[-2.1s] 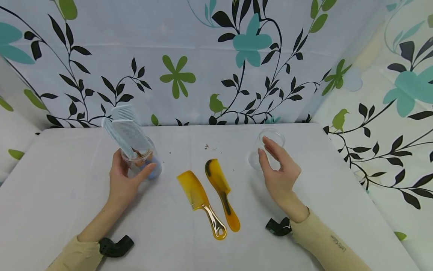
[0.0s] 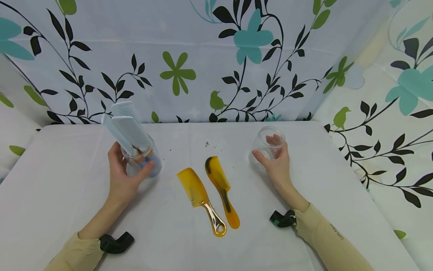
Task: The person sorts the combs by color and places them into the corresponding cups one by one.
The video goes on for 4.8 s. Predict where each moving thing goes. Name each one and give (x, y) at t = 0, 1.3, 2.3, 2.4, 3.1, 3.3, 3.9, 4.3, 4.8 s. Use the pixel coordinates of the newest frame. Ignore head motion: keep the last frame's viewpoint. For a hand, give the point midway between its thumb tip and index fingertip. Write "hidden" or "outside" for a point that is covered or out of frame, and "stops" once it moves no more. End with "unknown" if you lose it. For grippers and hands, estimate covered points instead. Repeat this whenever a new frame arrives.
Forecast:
left hand: (133, 152) (174, 178) (206, 160) (208, 160) (214, 165) (212, 167) (211, 168) (211, 169) (210, 165)

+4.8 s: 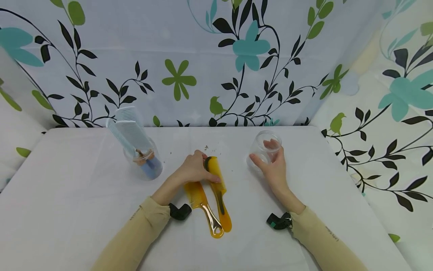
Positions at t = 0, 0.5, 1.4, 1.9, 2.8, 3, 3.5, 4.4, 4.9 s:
yellow comb with dark stripe: (219, 190) (221, 186) (229, 166) (227, 151) (227, 143) (227, 142) (230, 137) (243, 126) (247, 128)
left hand: (209, 168) (212, 158) (215, 147) (207, 135) (202, 130) (201, 129) (205, 126) (217, 116) (226, 118)

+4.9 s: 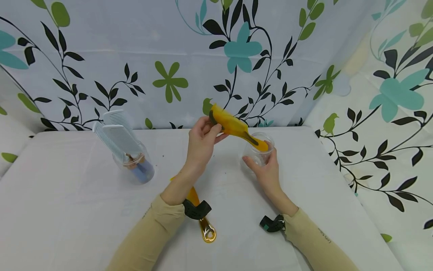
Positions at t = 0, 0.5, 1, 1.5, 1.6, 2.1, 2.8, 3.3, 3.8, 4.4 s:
yellow comb with dark stripe: (239, 130) (245, 133) (246, 134) (254, 141) stops
left hand: (217, 121) (227, 127) (229, 128) (232, 131) (232, 131) (232, 132) (223, 151) (206, 164) (189, 167) (184, 178)

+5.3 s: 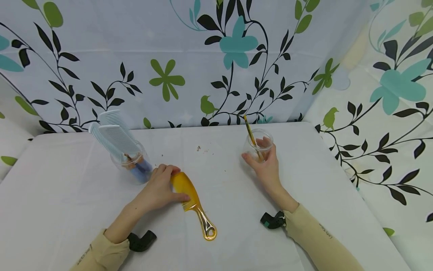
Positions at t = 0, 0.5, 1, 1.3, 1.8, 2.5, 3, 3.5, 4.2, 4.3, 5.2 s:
yellow comb with shiny holed handle: (196, 205) (196, 205) (197, 204) (197, 205) (197, 203) (197, 202) (199, 200) (199, 199) (201, 201) (201, 202) (217, 183)
left hand: (182, 184) (181, 185) (181, 185) (180, 185) (180, 182) (181, 180) (184, 176) (185, 171) (186, 174) (187, 174) (194, 157)

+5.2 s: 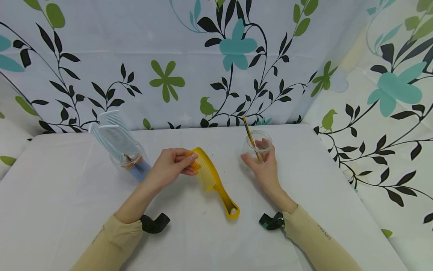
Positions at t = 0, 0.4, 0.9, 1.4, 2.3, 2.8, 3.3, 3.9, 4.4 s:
yellow comb with shiny holed handle: (216, 183) (223, 173) (229, 159) (229, 146) (216, 129) (222, 128) (234, 129) (245, 135) (250, 136)
left hand: (194, 157) (196, 152) (200, 143) (195, 135) (182, 124) (187, 124) (202, 123) (219, 129) (233, 137)

